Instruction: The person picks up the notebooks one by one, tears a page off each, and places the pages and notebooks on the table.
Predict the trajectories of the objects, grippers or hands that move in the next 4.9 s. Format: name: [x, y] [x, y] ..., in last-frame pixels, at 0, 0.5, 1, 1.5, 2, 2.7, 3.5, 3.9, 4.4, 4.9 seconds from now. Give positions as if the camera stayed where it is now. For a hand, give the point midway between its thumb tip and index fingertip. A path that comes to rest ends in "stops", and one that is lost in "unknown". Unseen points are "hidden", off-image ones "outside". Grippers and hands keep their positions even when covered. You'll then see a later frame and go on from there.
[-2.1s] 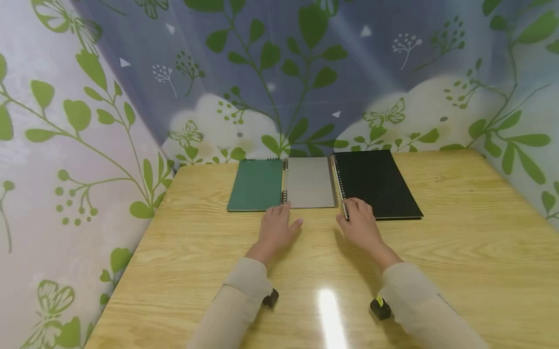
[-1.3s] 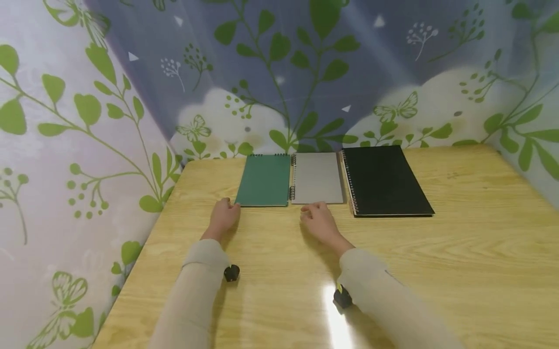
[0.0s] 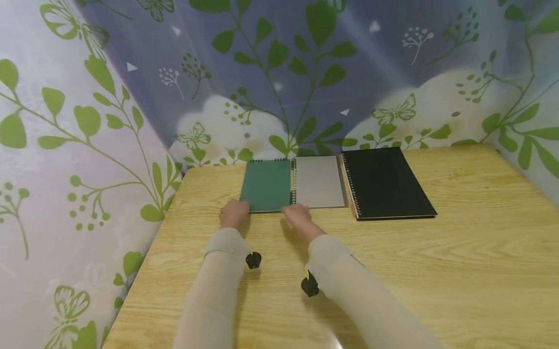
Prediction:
green spiral notebook: [266, 185] [267, 184] [263, 188] [260, 193] [251, 218] [244, 241] stops
left hand: [245, 203] [247, 199] [245, 204] [241, 210] [230, 237] [220, 259] [219, 260] [221, 257] [214, 238] [222, 221]
right hand: [286, 209] [291, 201] [288, 201] [287, 201] [278, 223] [267, 252] [271, 262] [273, 258] [272, 245] [265, 242]

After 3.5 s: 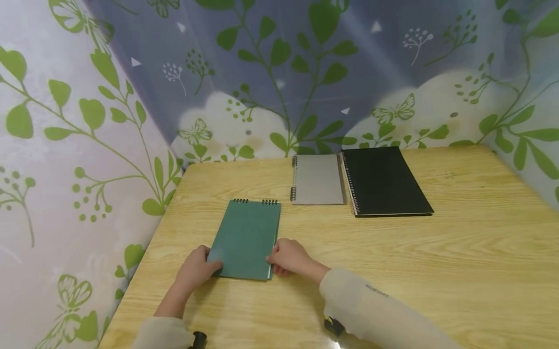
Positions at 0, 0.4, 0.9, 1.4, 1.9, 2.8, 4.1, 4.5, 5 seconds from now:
green spiral notebook: [246, 238] [247, 238] [246, 237] [248, 237] [248, 229] [253, 209] stops
left hand: [220, 255] [221, 252] [215, 233] [223, 216] [228, 194] [237, 189] [242, 191] [247, 212] [256, 264]
right hand: [271, 256] [273, 252] [272, 240] [266, 237] [265, 259] [267, 259] stops

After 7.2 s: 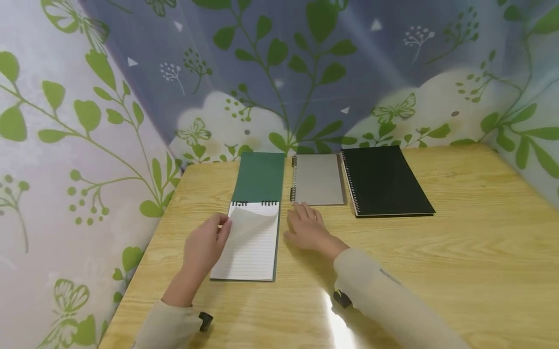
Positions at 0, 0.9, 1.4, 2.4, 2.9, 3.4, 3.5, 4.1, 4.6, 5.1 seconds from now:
white lined notebook page: [250, 221] [247, 224] [243, 225] [231, 230] [230, 231] [227, 229] [228, 229] [222, 227] [219, 227] [214, 223]
left hand: [232, 220] [225, 224] [223, 225] [210, 230] [210, 232] [207, 231] [206, 231] [200, 232] [196, 229] [190, 229]
right hand: [286, 218] [276, 201] stops

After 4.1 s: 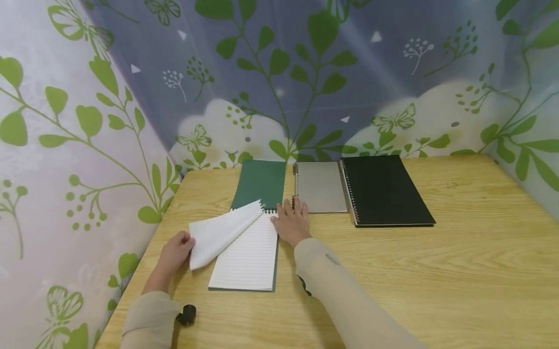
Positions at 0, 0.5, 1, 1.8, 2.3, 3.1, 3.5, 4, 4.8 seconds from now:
white lined notebook page: [220, 234] [218, 233] [213, 229] [205, 226] [204, 223] [191, 221] [189, 220] [170, 203] [190, 207]
left hand: [198, 238] [194, 235] [188, 235] [176, 231] [175, 227] [164, 230] [158, 230] [142, 213] [171, 208]

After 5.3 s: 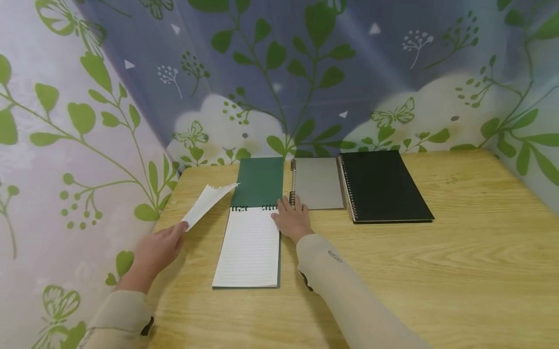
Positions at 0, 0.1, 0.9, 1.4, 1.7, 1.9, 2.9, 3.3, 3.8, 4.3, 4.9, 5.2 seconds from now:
green spiral notebook: [254, 214] [254, 214] [254, 214] [254, 214] [254, 214] [254, 214] [254, 214] [255, 214] [254, 209] [252, 210] [250, 223] [250, 233]
white lined notebook page: [206, 203] [205, 205] [189, 217] [184, 222] stops
left hand: [189, 228] [190, 229] [203, 240] [240, 223] [246, 225] [247, 225] [236, 194] [239, 188] [240, 173] [234, 157] [232, 161] [235, 184]

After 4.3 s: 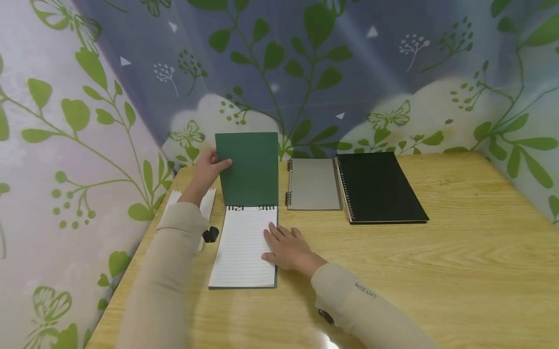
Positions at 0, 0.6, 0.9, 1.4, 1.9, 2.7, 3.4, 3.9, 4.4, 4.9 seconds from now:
green spiral notebook: [249, 210] [247, 223] [247, 233] [246, 244] [247, 244] [247, 234] [247, 232] [244, 228] stops
left hand: [231, 156] [229, 161] [232, 184] [236, 232] [246, 259] [250, 254] [252, 248] [263, 221] [290, 190] [292, 191]

